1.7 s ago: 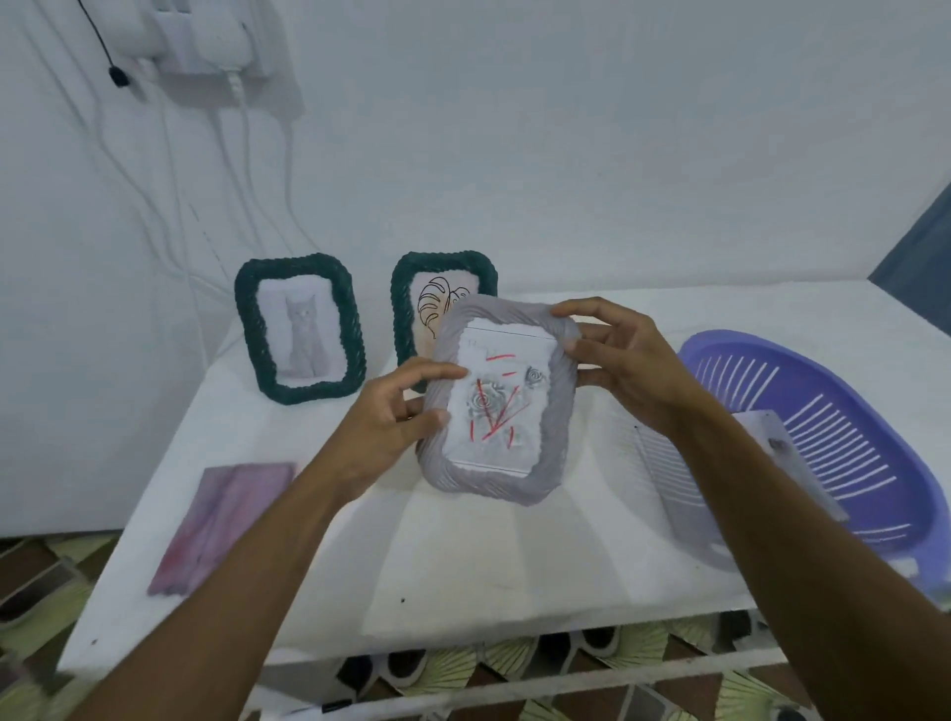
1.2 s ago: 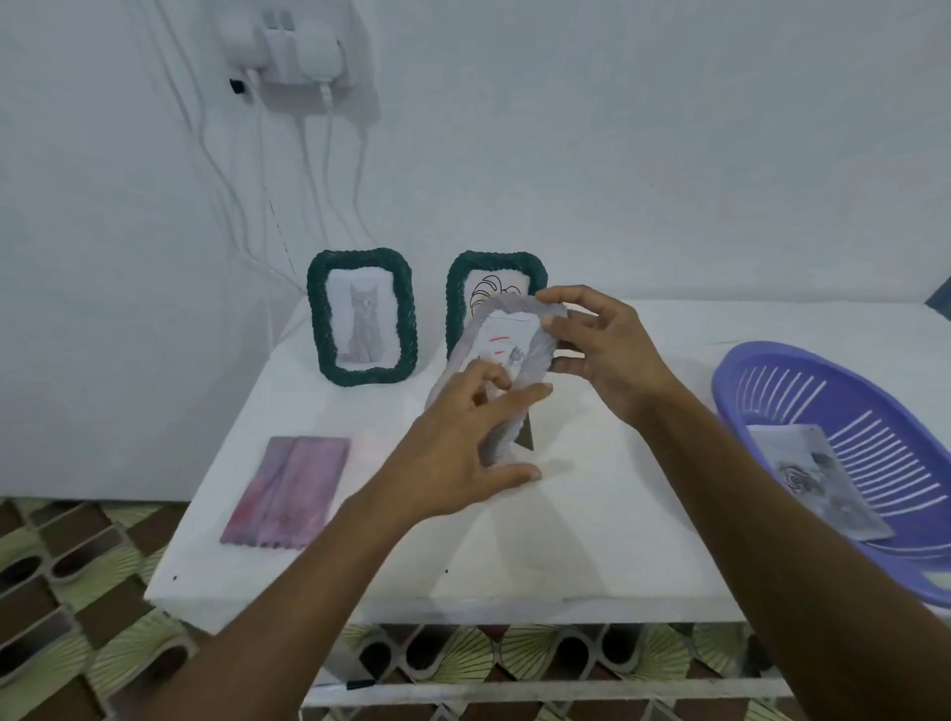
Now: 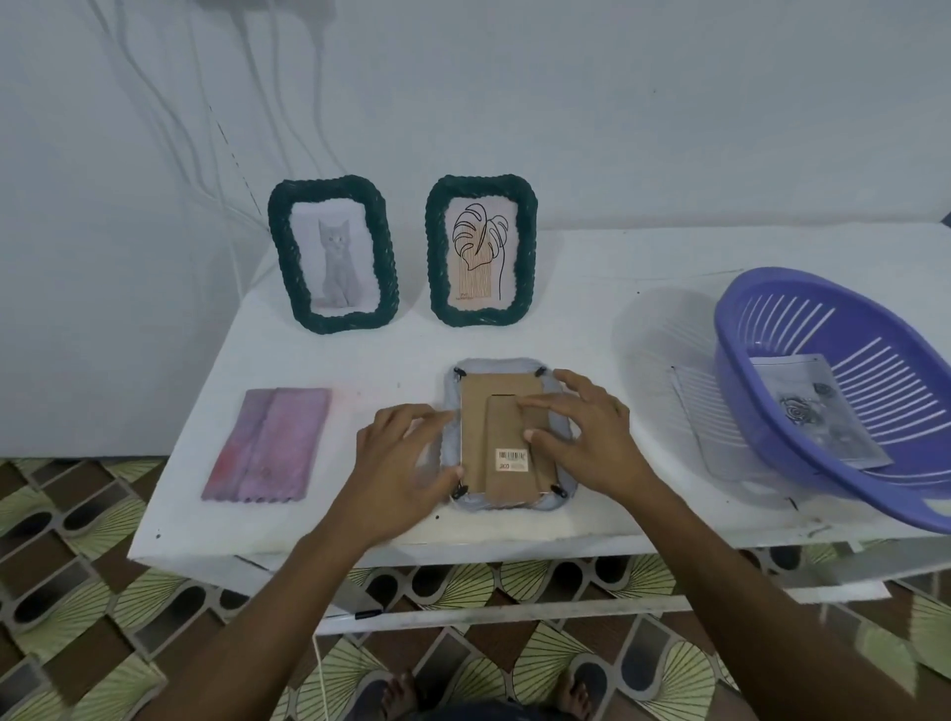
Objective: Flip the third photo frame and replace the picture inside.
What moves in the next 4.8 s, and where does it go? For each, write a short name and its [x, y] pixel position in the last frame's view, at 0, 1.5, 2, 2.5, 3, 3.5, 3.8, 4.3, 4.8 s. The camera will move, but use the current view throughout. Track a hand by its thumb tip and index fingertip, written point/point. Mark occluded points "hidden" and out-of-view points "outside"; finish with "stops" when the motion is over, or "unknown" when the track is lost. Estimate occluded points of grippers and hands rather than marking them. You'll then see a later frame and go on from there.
brown cardboard frame backing: [507, 436] [502, 435] [502, 436] [500, 436] [503, 436] [499, 420] [464, 390] [385, 435] [375, 439]
left hand: [459, 466]/[453, 410] [453, 373]/[448, 343] [468, 522]/[466, 482] [463, 513]/[469, 490] [536, 443]/[505, 395] [520, 443]/[491, 385] [481, 408]/[452, 348] [403, 451]/[385, 413] [476, 437]/[447, 398]
right hand: [529, 428]/[520, 398] [548, 369]/[543, 347] [548, 516]/[546, 483] [548, 513]/[543, 489] [560, 427]/[546, 411] stops

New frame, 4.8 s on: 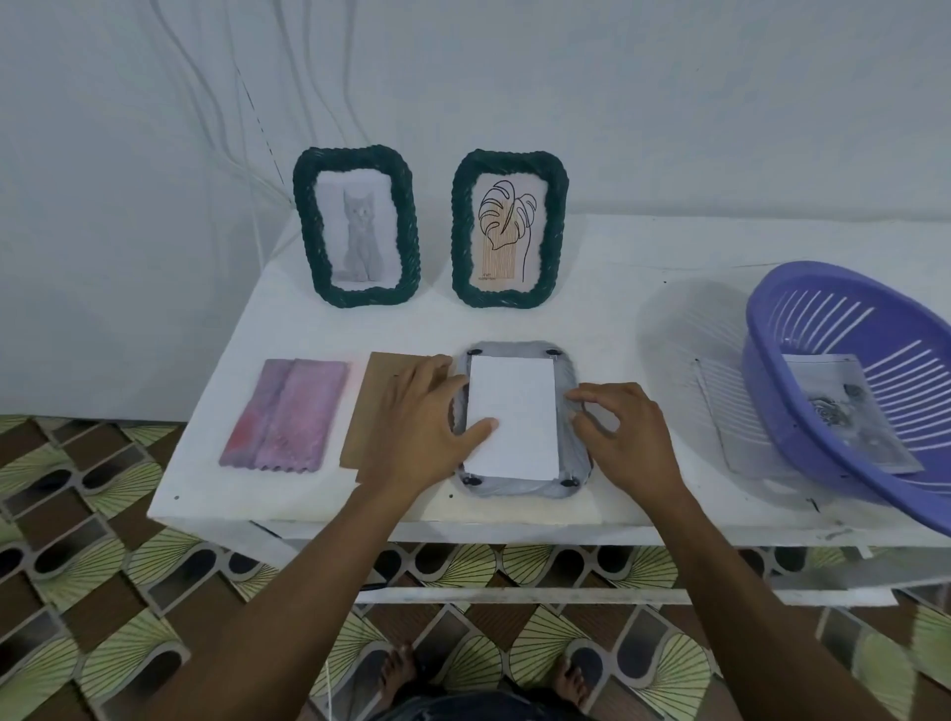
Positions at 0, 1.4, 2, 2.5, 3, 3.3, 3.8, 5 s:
white-backed paper picture: [513, 416] [712, 374] [774, 417] [739, 417] stops
rose picture print: [844, 413] [844, 413] [844, 413] [844, 413] [844, 413] [832, 416] [867, 401] [547, 388]
purple plastic basket: [857, 387] [914, 385] [948, 375] [916, 384] [873, 393] [883, 392] [898, 388] [866, 380]
left hand: [494, 419]/[465, 378] [674, 364]/[681, 337] [742, 404]/[743, 383] [737, 417]/[713, 384] [754, 368]/[736, 333] [792, 360]/[766, 317] [792, 354]/[770, 308] [521, 365]/[527, 336]
right hand: [576, 416]/[570, 396] [785, 369]/[769, 341] [879, 332]/[867, 303] [779, 364]/[770, 338] [831, 377]/[832, 348] [783, 404]/[800, 368] [836, 379]/[838, 347] [585, 370]/[580, 357]

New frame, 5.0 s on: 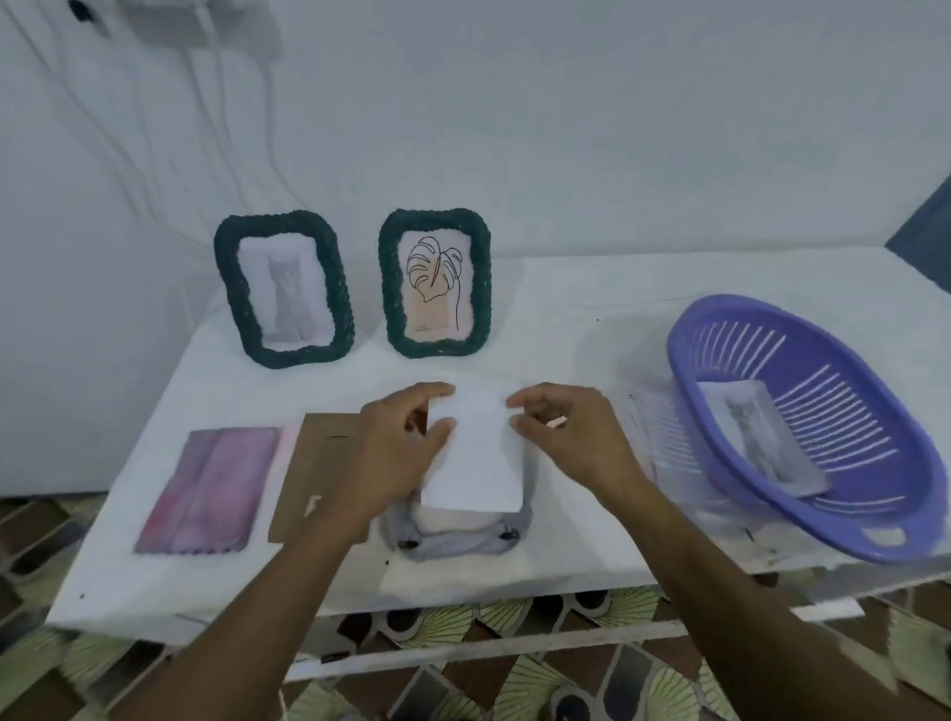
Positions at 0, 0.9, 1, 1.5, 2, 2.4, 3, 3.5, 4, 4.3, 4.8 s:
grey photo frame: [459, 491] [459, 491] [459, 491] [459, 491] [459, 491] [459, 491] [459, 491] [459, 491] [456, 474] [456, 467] [461, 455]
brown cardboard frame backing: [324, 476] [324, 476] [324, 476] [324, 476] [336, 479] [358, 455] [452, 457] [457, 467] [458, 476] [458, 469] [462, 458]
rose picture print: [475, 443] [456, 468] [455, 468] [453, 468] [453, 471] [453, 471] hidden hidden hidden hidden hidden
left hand: [451, 420]/[455, 390] [433, 479]/[421, 439] [431, 476]/[421, 434] [430, 474]/[422, 428] [350, 478]/[313, 444] [364, 453]/[332, 414] [426, 442]/[415, 409] [421, 457]/[419, 422] [420, 464]/[416, 435] [423, 456]/[418, 428] [436, 438]/[425, 411]
right hand: [515, 420]/[509, 407] [488, 456]/[486, 425] [487, 458]/[487, 426] [486, 460]/[486, 426] [492, 446]/[492, 413] [482, 428]/[478, 395] [490, 412]/[485, 393] [492, 420]/[485, 405] [489, 446]/[487, 432] [491, 439]/[487, 430] [493, 433]/[492, 423]

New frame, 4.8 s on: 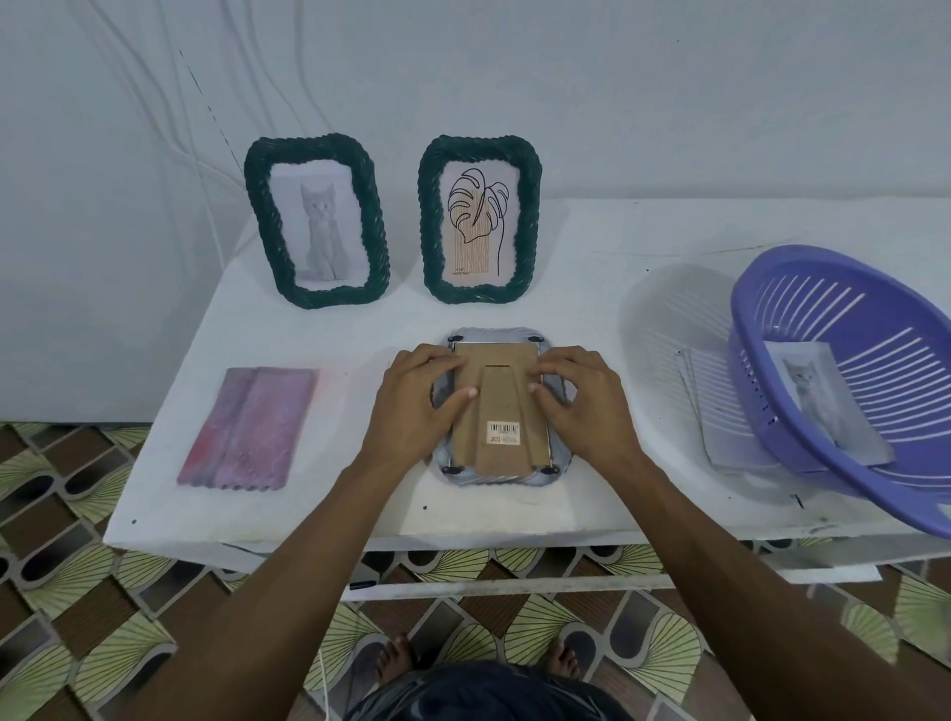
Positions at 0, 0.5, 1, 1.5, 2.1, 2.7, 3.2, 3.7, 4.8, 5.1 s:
grey photo frame: [499, 406] [499, 407] [499, 406] [499, 406] [498, 408] [436, 408] [435, 408] [425, 388] [490, 414] [492, 416]
brown cardboard frame backing: [499, 409] [500, 408] [501, 409] [499, 407] [498, 409] [437, 411] [435, 404] [415, 397] hidden hidden
left hand: [475, 387]/[463, 360] [468, 361]/[459, 336] [464, 353]/[459, 337] [457, 413]/[459, 381] [461, 463]/[464, 444] [395, 448]/[398, 426] [517, 434]/[506, 391] [451, 379]/[451, 332] [395, 428]/[389, 382] [291, 416]/[290, 385]
right hand: [533, 385]/[532, 375] [539, 365]/[535, 350] [530, 352]/[529, 339] [555, 408]/[545, 384] [543, 463]/[540, 442] [476, 459]/[473, 442] [573, 416]/[571, 384] [534, 390]/[525, 365] [527, 406]/[525, 374] [531, 403]/[526, 373]

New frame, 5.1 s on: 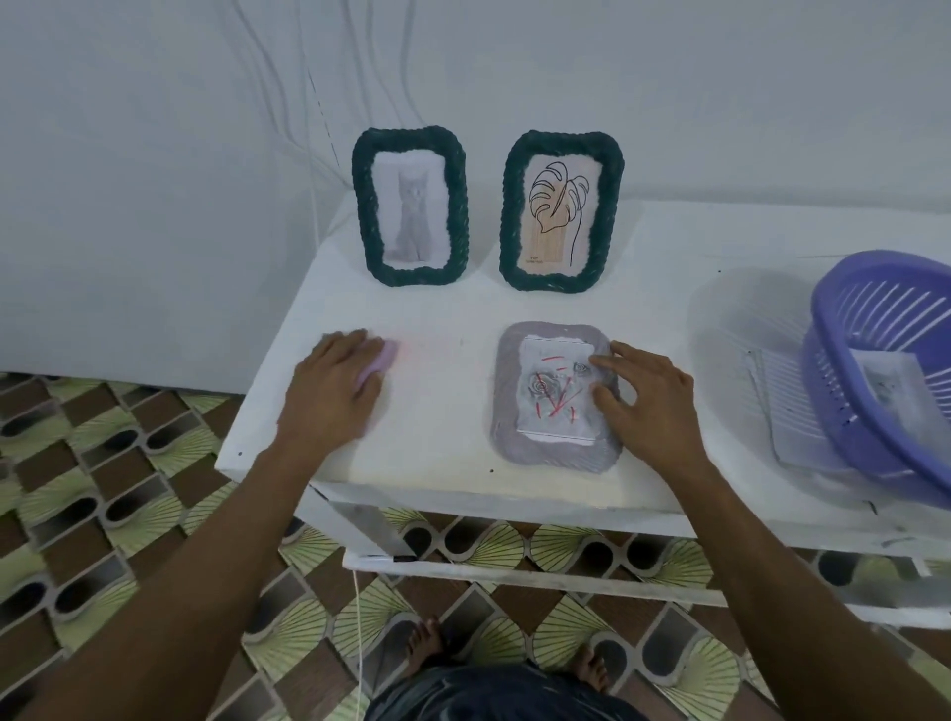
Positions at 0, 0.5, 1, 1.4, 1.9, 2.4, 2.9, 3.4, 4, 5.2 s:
pink cleaning cloth: [349, 375] [506, 359] [516, 400] [524, 407] [535, 397] [524, 360] [495, 363] [493, 385] [353, 376] [333, 394]
left hand: [377, 376]/[374, 352] [523, 365]/[527, 337] [531, 416]/[546, 387] [547, 429]/[571, 403] [555, 417]/[583, 398] [536, 358]/[538, 333] [509, 354]/[517, 332] [514, 393]/[532, 380] [372, 378]/[371, 357] [535, 375]/[527, 332]
right hand: [598, 385]/[594, 358] [596, 387]/[594, 361] [594, 391]/[592, 357] [594, 404]/[597, 356] [595, 406]/[598, 357] [600, 405]/[597, 356] [600, 405]/[600, 354] [598, 402]/[597, 354] [598, 407]/[596, 357] [602, 384]/[608, 338]

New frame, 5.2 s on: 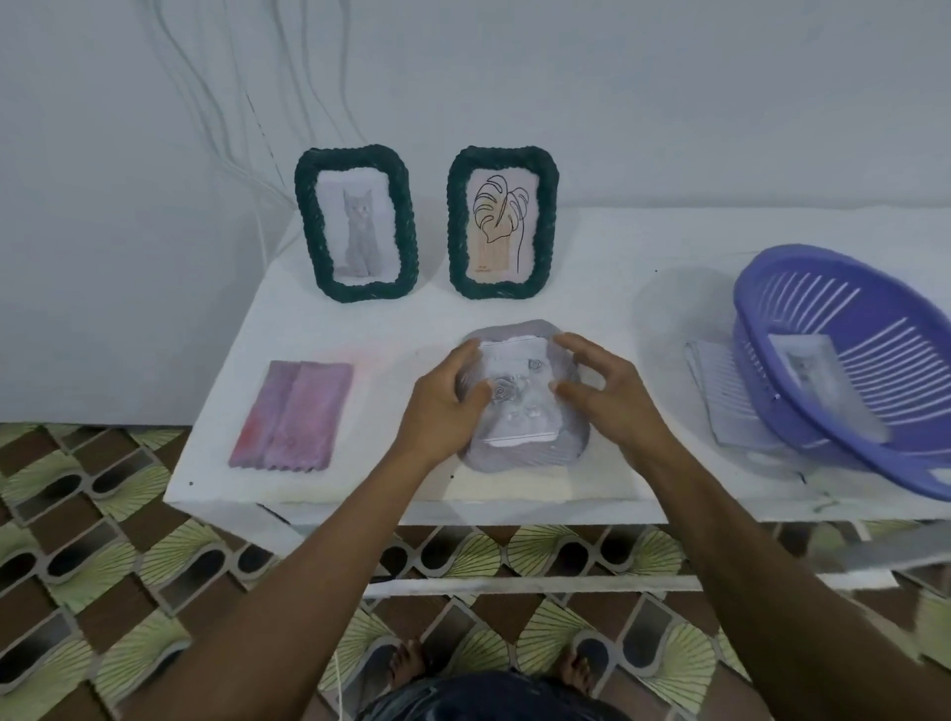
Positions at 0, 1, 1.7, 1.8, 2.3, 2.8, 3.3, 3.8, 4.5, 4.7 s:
grey photo frame: [520, 394] [657, 223] [654, 214] stops
white-backed paper picture: [731, 395] [731, 395] [731, 395] [731, 395] [731, 395] [752, 398] [748, 385] [680, 296] [716, 297] [729, 288]
rose picture print: [520, 391] [665, 219] [663, 209] [660, 209] [669, 210] stops
purple plastic basket: [851, 367] [851, 367] [851, 367] [851, 367] [851, 367] [905, 363] outside [922, 369] stops
left hand: [488, 380]/[478, 339] [605, 243]/[636, 193] [613, 231]/[641, 189] [613, 232]/[639, 191] [635, 288]/[642, 232] [745, 398]/[720, 316] [711, 380]/[720, 302] [661, 315]/[651, 236] [693, 298]/[703, 223] [698, 290]/[709, 234]
right hand: [552, 384]/[555, 339] [711, 231]/[721, 197] [707, 228]/[699, 205] [703, 230]/[694, 205] [727, 249]/[726, 227] [763, 328]/[758, 292] [799, 335]/[795, 302] [759, 298]/[779, 259] [743, 300]/[780, 260] [756, 288]/[796, 249]

